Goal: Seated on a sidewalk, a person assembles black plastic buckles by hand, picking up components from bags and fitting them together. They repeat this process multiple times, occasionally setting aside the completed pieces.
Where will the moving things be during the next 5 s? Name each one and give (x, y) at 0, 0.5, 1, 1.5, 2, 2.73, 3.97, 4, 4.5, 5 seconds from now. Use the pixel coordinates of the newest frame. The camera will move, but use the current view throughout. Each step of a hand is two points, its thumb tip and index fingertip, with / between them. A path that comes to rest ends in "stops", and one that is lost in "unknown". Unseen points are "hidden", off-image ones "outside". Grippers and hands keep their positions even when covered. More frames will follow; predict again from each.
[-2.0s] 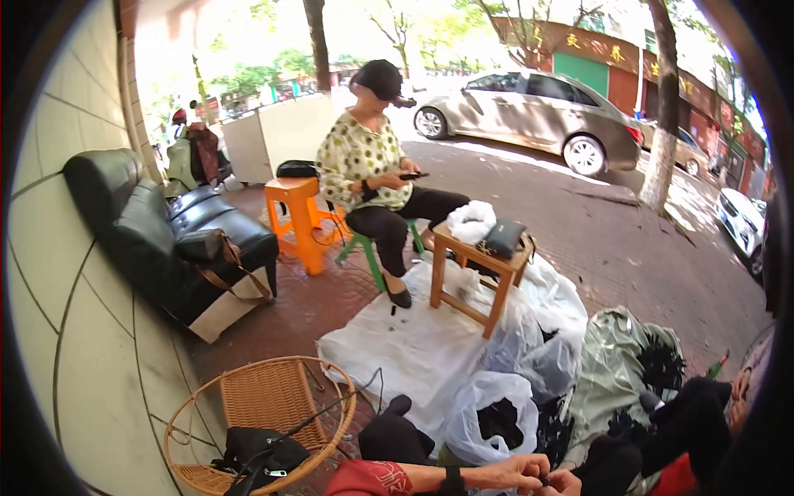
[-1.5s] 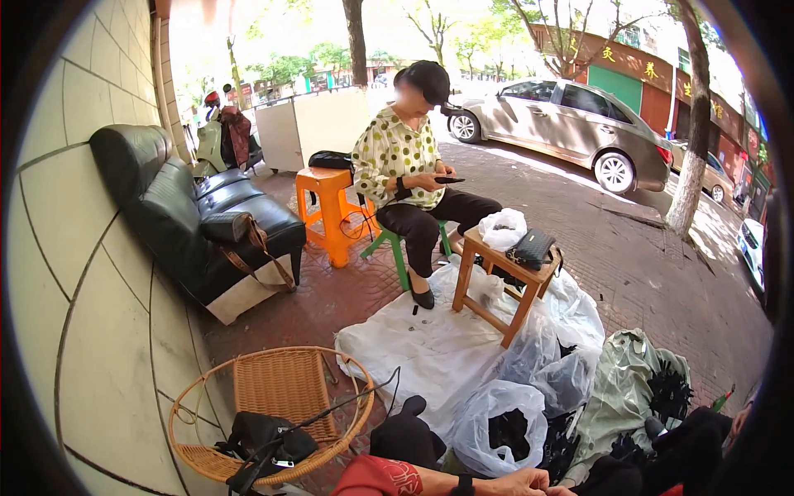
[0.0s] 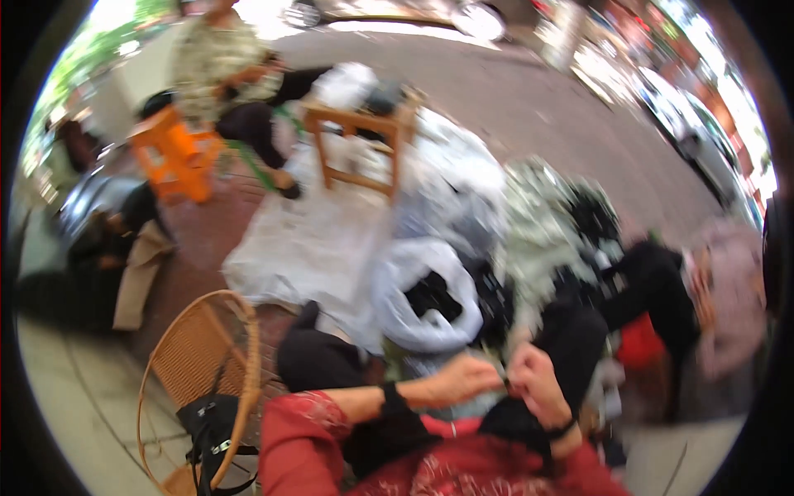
black strap with buckle: (505, 383) (486, 380) (489, 391) (471, 404) (479, 392) (480, 399) hidden hidden hidden hidden
left hand: (501, 379)/(491, 391) (486, 371)/(475, 389) (479, 389)/(476, 398) (457, 401)/(450, 407) (474, 392)/(472, 397) (471, 399)/(466, 398) (403, 273)/(408, 270) (405, 273)/(409, 271) (405, 280)/(410, 281) (409, 270)/(413, 268)
right hand: (510, 374)/(522, 370) (496, 375)/(495, 390) (495, 396)/(503, 401) (484, 414)/(485, 415) (482, 406)/(480, 399) (485, 404)/(485, 407) (440, 314)/(436, 312) (434, 318)/(430, 313) (437, 322)/(437, 323) (433, 312)/(437, 297)

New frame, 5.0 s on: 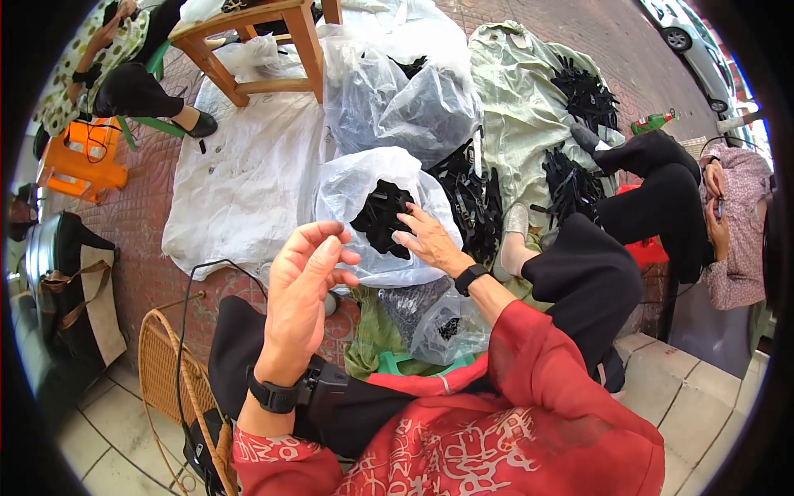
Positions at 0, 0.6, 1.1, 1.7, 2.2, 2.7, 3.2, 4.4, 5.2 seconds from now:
black strap: hidden (422, 228) (415, 238) (421, 255) (428, 283) (438, 320) (434, 315) (460, 331) (472, 322)
small black buckle: hidden hidden hidden hidden (449, 300) (462, 320) (453, 324) (484, 319) (466, 328)
left hand: (332, 240)/(341, 225) (414, 263)/(406, 252) (405, 259)/(402, 235) (417, 270)/(420, 250) (427, 288)/(431, 278) (447, 315)/(450, 307) (449, 323)/(448, 304) (448, 336)/(460, 326) (456, 328)/(457, 323)
right hand: (398, 235)/(401, 213) (413, 244)/(415, 207) (440, 325)/(448, 327) (443, 319)/(440, 316) (453, 305)/(449, 300) (476, 329)/(469, 323) (458, 339)/(459, 324) (492, 328)/(486, 306) (477, 336)/(470, 318)

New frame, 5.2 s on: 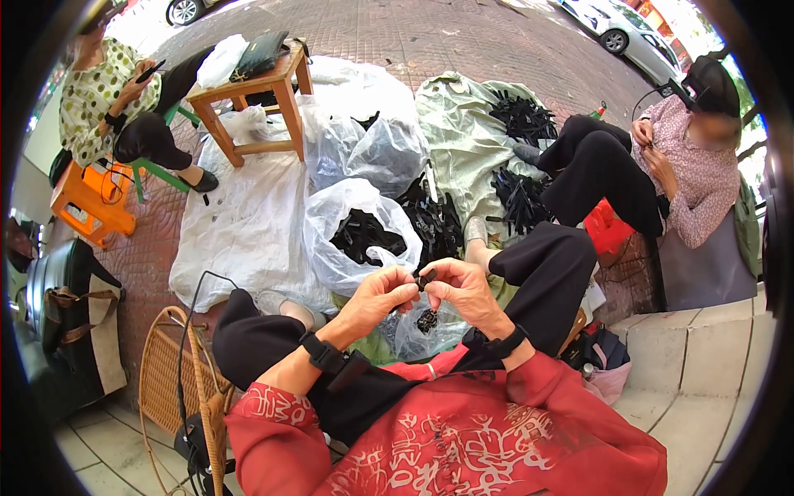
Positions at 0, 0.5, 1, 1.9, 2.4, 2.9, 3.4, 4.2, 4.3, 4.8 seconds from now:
black strap: (424, 279) (416, 291) (422, 295) (432, 305) (440, 309) (441, 303) (443, 316) (438, 317) (438, 319) (450, 325)
small black buckle: (421, 285) hidden hidden (417, 309) (423, 318) (424, 311) (425, 322) (429, 325) stops
left hand: (413, 287)/(414, 286) (401, 295)/(404, 300) (401, 271)/(405, 281) (415, 315)/(417, 315) (415, 323)/(420, 322) (418, 317)/(417, 321) (422, 319)/(423, 326) (417, 316)/(422, 316) (417, 318)/(423, 319) (424, 329)/(423, 333)
right hand: (430, 287)/(422, 276) (416, 303)/(412, 286) (421, 305)/(423, 289) (429, 315)/(424, 300) (436, 320)/(429, 305) (435, 310)/(431, 300) (438, 325)/(432, 312) (434, 322)/(430, 309) (434, 323)/(430, 311) (444, 334)/(441, 320)

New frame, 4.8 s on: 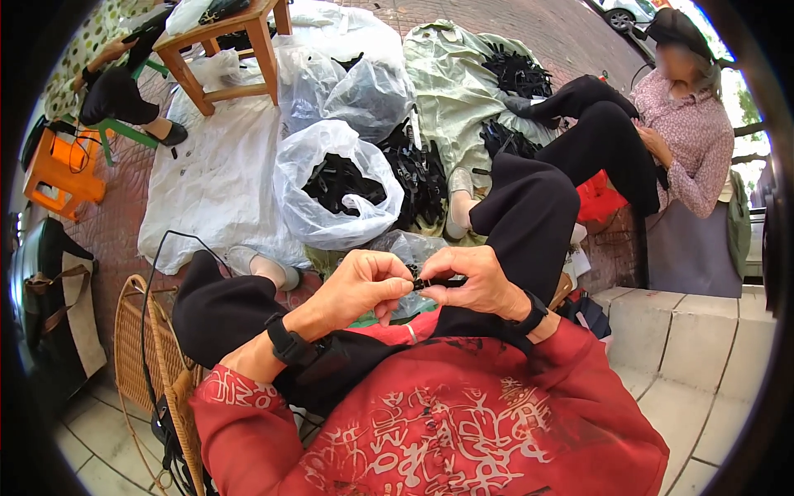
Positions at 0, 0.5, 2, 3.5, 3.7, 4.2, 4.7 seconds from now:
black strap: (439, 281) (439, 275) (439, 296) (432, 274) (431, 274) (418, 275) (411, 268)
left hand: (409, 285)/(408, 289) (412, 274)/(411, 282) (414, 295)/(414, 295) (403, 269)/(405, 271) (405, 271)/(407, 270) (408, 274)/(412, 272) (401, 268)/(412, 267)
right hand: (431, 291)/(428, 275) (428, 290)/(423, 268) (431, 308)/(423, 294) (422, 283)/(420, 267) (423, 283)/(422, 266) (423, 280)/(418, 272) (415, 272)/(418, 270)

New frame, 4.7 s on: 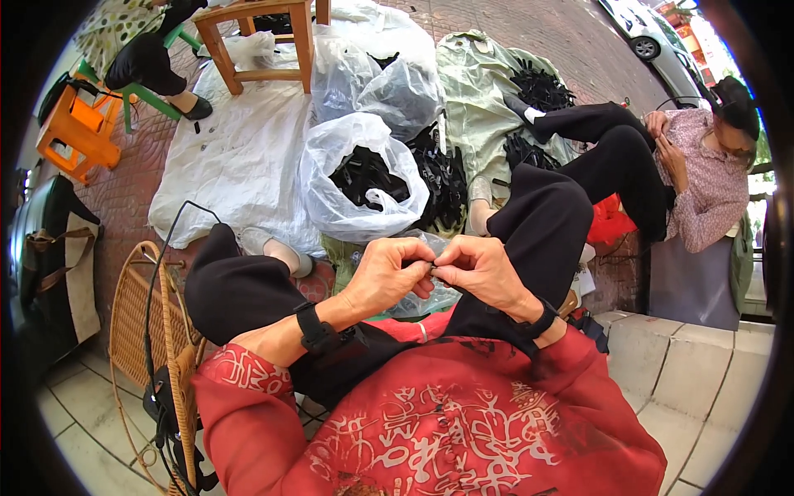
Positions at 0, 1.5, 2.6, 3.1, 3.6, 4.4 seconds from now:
black strap: (435, 265) (429, 275) (434, 248) (414, 235) (425, 248) (453, 239)
left hand: (426, 265)/(436, 265) (418, 269)/(426, 271) (426, 245)/(424, 237) (423, 240)/(425, 242) (437, 260)/(431, 252) (443, 256)/(453, 237)
right hand: (439, 270)/(442, 268) (434, 278)/(432, 271) (436, 260)/(442, 242) (438, 260)/(435, 250) (438, 268)/(438, 260) (461, 252)/(461, 234)

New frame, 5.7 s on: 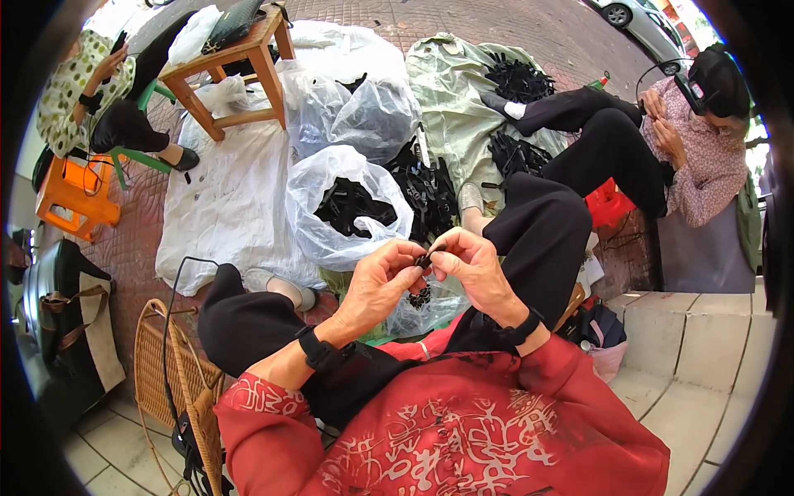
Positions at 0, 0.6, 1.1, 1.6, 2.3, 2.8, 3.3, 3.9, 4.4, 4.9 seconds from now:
black strap: (427, 258) (430, 247) (407, 247) (403, 241) (405, 245) (401, 241) (408, 251) stops
right hand: (437, 254)/(434, 252) (449, 235)/(442, 244) (434, 247)/(437, 255) (431, 252)/(421, 246) (442, 250)/(434, 248) (437, 258)/(436, 257) (435, 269)/(432, 260) stops

